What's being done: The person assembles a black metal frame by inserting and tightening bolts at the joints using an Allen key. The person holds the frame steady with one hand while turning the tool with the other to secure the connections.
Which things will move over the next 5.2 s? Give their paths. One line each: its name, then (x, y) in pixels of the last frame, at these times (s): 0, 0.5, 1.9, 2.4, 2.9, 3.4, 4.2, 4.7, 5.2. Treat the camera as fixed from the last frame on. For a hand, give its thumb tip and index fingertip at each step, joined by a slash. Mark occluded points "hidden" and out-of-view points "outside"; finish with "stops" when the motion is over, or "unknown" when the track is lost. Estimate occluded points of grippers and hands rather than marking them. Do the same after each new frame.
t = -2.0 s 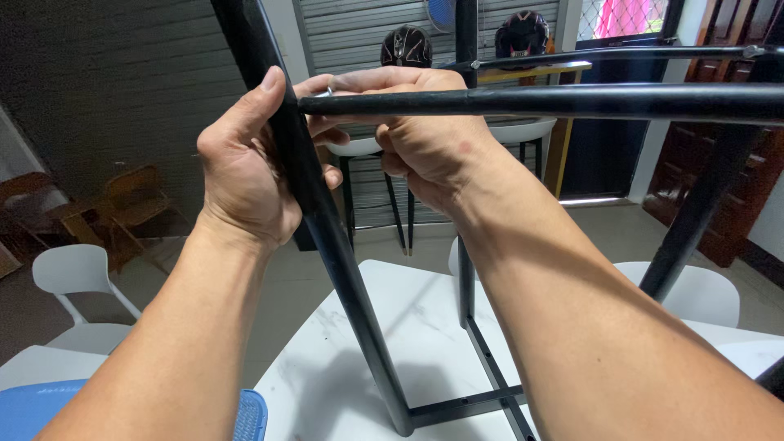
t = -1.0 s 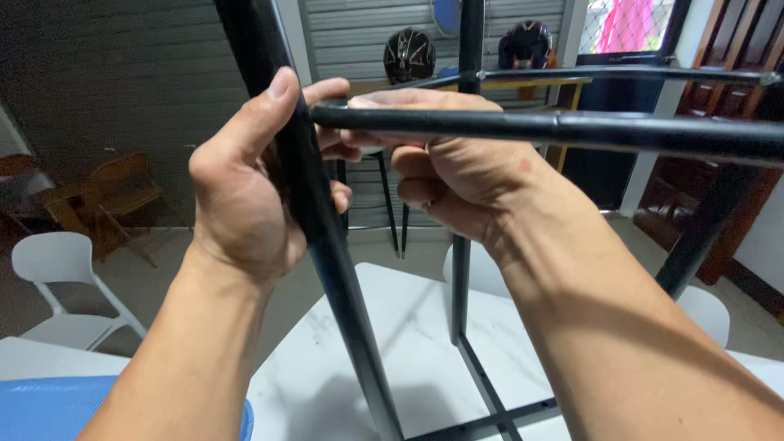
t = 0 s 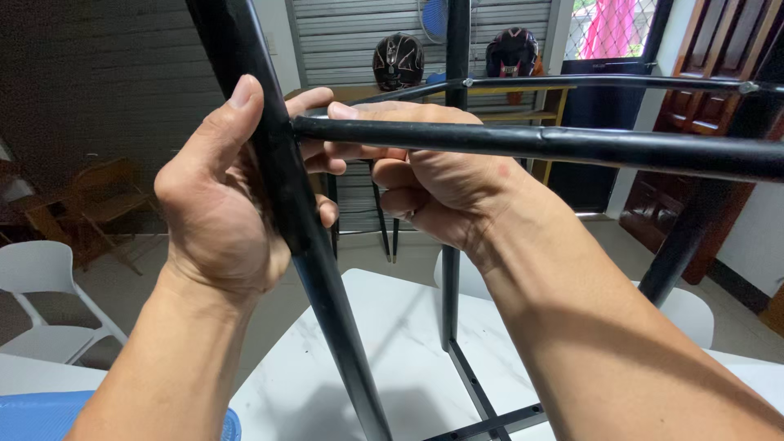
silver bolt: (318, 114) (319, 116) (313, 130) (317, 127) (321, 126) (316, 127) (323, 131) (313, 130) (310, 133)
left hand: (242, 73)/(333, 97) (239, 71)/(338, 93) (236, 85)/(346, 105) (246, 81)/(337, 104) (241, 88)/(344, 115) (243, 80)/(340, 108) (246, 76)/(343, 114) (238, 76)/(340, 115) (249, 94)/(342, 134)
right hand: (340, 107)/(343, 138) (334, 109)/(322, 130) (339, 129)/(340, 139) (336, 114)/(340, 155) (325, 104)/(321, 157) (311, 101)/(287, 136) (329, 106)/(331, 165) (300, 99)/(315, 152) (291, 104)/(314, 161)

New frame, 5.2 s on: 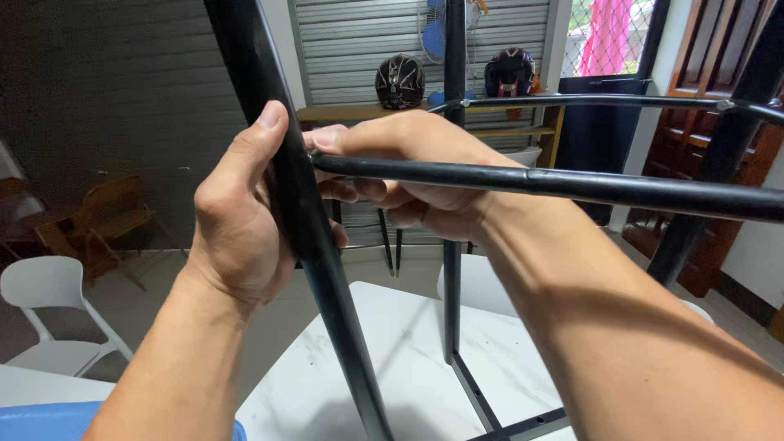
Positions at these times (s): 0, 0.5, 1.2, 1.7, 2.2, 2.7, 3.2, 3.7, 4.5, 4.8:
black metal stool frame: (466, 250) (466, 245) (459, 247) (450, 246) (489, 267) (583, 353) (583, 353) (583, 353) (583, 353) (539, 276)
silver bolt: (317, 149) (329, 143) (318, 142) (324, 135) (483, 116) stops
silver bolt: hidden hidden hidden hidden hidden hidden hidden outside (782, 438) (696, 386)
left hand: (265, 116)/(348, 151) (265, 99)/(351, 160) (262, 98)/(341, 147) (251, 91)/(326, 126) (269, 182)/(265, 177) outside outside outside outside outside
right hand: (302, 124)/(323, 176) (331, 117)/(319, 170) (309, 113)/(336, 169) (327, 126)/(337, 197) unknown

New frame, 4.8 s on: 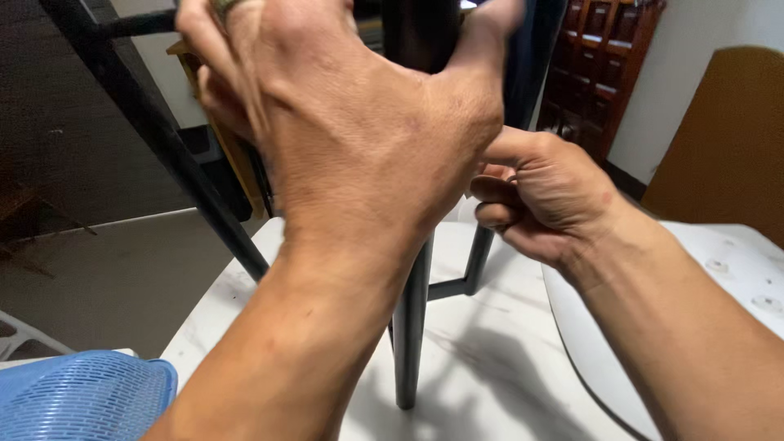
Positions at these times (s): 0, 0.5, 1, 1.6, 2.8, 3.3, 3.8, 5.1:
black metal stool frame: (380, 135) (365, 132) (360, 141) (346, 136) (355, 140) stops
silver bolt: (456, 169) (380, 138) (278, 98) (217, 27) (160, 14) (182, 20) (186, 25) (163, 36)
left hand: (458, 13)/(384, 18) (174, 47)/outside (131, 45)/(146, 16) (112, 21)/(157, 6) outside/(146, 13) (140, 32)/(142, 12) (149, 42)/(143, 25) outside/(143, 24)
right hand: (456, 135)/(465, 151) (378, 117)/(380, 128) (282, 82)/(283, 90) (224, 4)/(227, 17) outside/(185, 1) outside/(191, 16) outside/(196, 8) (172, 30)/(195, 45)

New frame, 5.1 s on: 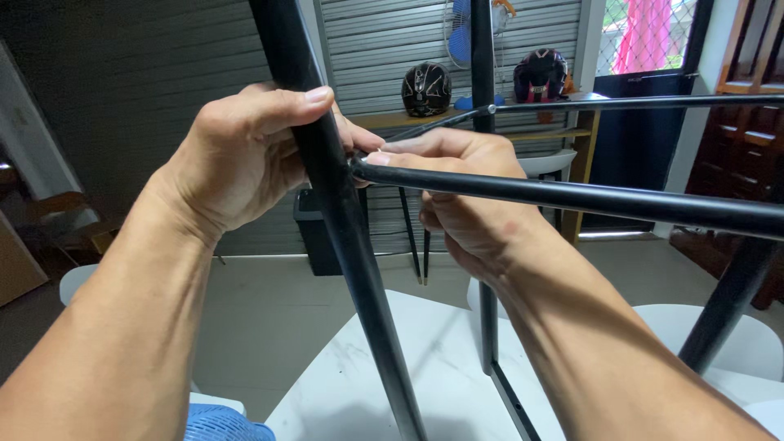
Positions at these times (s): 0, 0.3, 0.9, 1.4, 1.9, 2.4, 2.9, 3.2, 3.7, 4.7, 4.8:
left hand: (318, 99)/(351, 148) (319, 95)/(355, 148) (331, 85)/(379, 140) (322, 90)/(359, 136) (319, 99)/(354, 144) (322, 89)/(349, 141) stops
right hand: (378, 157)/(385, 163) (382, 152)/(384, 159) (382, 141)/(377, 150) (379, 140)/(377, 161) (382, 140)/(423, 174) (387, 140)/(386, 163) (392, 151)/(386, 162) (375, 140)/(388, 174) (373, 135)/(387, 176) (366, 113)/(389, 176) (366, 121)/(393, 169)

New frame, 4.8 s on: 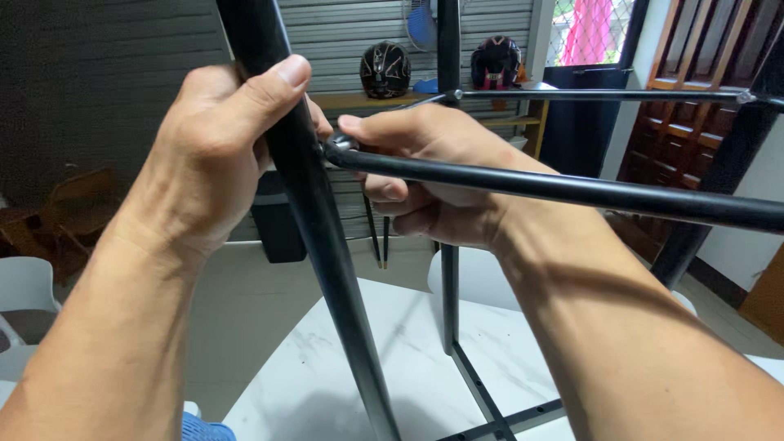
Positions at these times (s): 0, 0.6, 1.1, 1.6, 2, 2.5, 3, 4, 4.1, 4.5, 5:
silver bolt: (342, 143) (337, 140) (333, 140) (335, 141) (335, 143) (335, 139) (333, 143) (337, 144) (332, 140) (324, 146) (326, 148)
left hand: (291, 66)/(315, 127) (286, 70)/(309, 134) (282, 65)/(308, 132) (283, 67)/(311, 130) (284, 66)/(313, 129) (282, 70)/(310, 133) (288, 80)/(309, 137) stops
right hand: (336, 105)/(366, 159) (346, 116)/(387, 171) (334, 107)/(361, 165) (353, 122)/(377, 167) (346, 113)/(363, 168) (348, 115)/(375, 171) (343, 132)/(354, 160) (355, 105)/(372, 175) (344, 115)/(361, 163) (331, 117)/(357, 163) (325, 112)/(358, 174)

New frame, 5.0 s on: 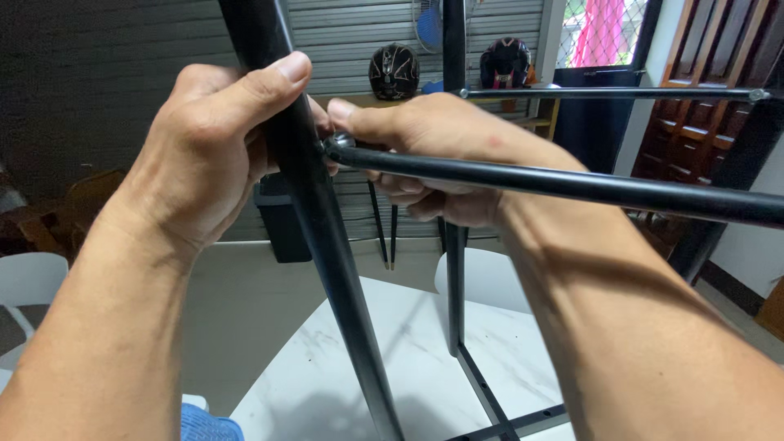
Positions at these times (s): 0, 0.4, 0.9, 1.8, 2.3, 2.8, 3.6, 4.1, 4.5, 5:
silver Allen key: hidden hidden hidden (396, 79) (401, 76) (389, 94) (384, 133) (381, 135) (376, 136) (382, 134)
left hand: (303, 72)/(322, 129) (306, 73)/(326, 130) (279, 73)/(320, 138) (358, 44)/(361, 69) (388, 77)/(378, 72) (373, 90)/(358, 108) (338, 88)/(361, 123) (243, 12)/(328, 71) outside/(283, 62) (254, 5)/(293, 51)
right hand: (339, 105)/(371, 166) (343, 111)/(374, 168) (386, 150)/(390, 187) (398, 52)/(382, 2) (387, 54)/(358, 13) (409, 96)/(404, 90) (415, 134)/(409, 123) (414, 142)/(408, 129) (404, 127)/(412, 138) (411, 122)/(407, 123)

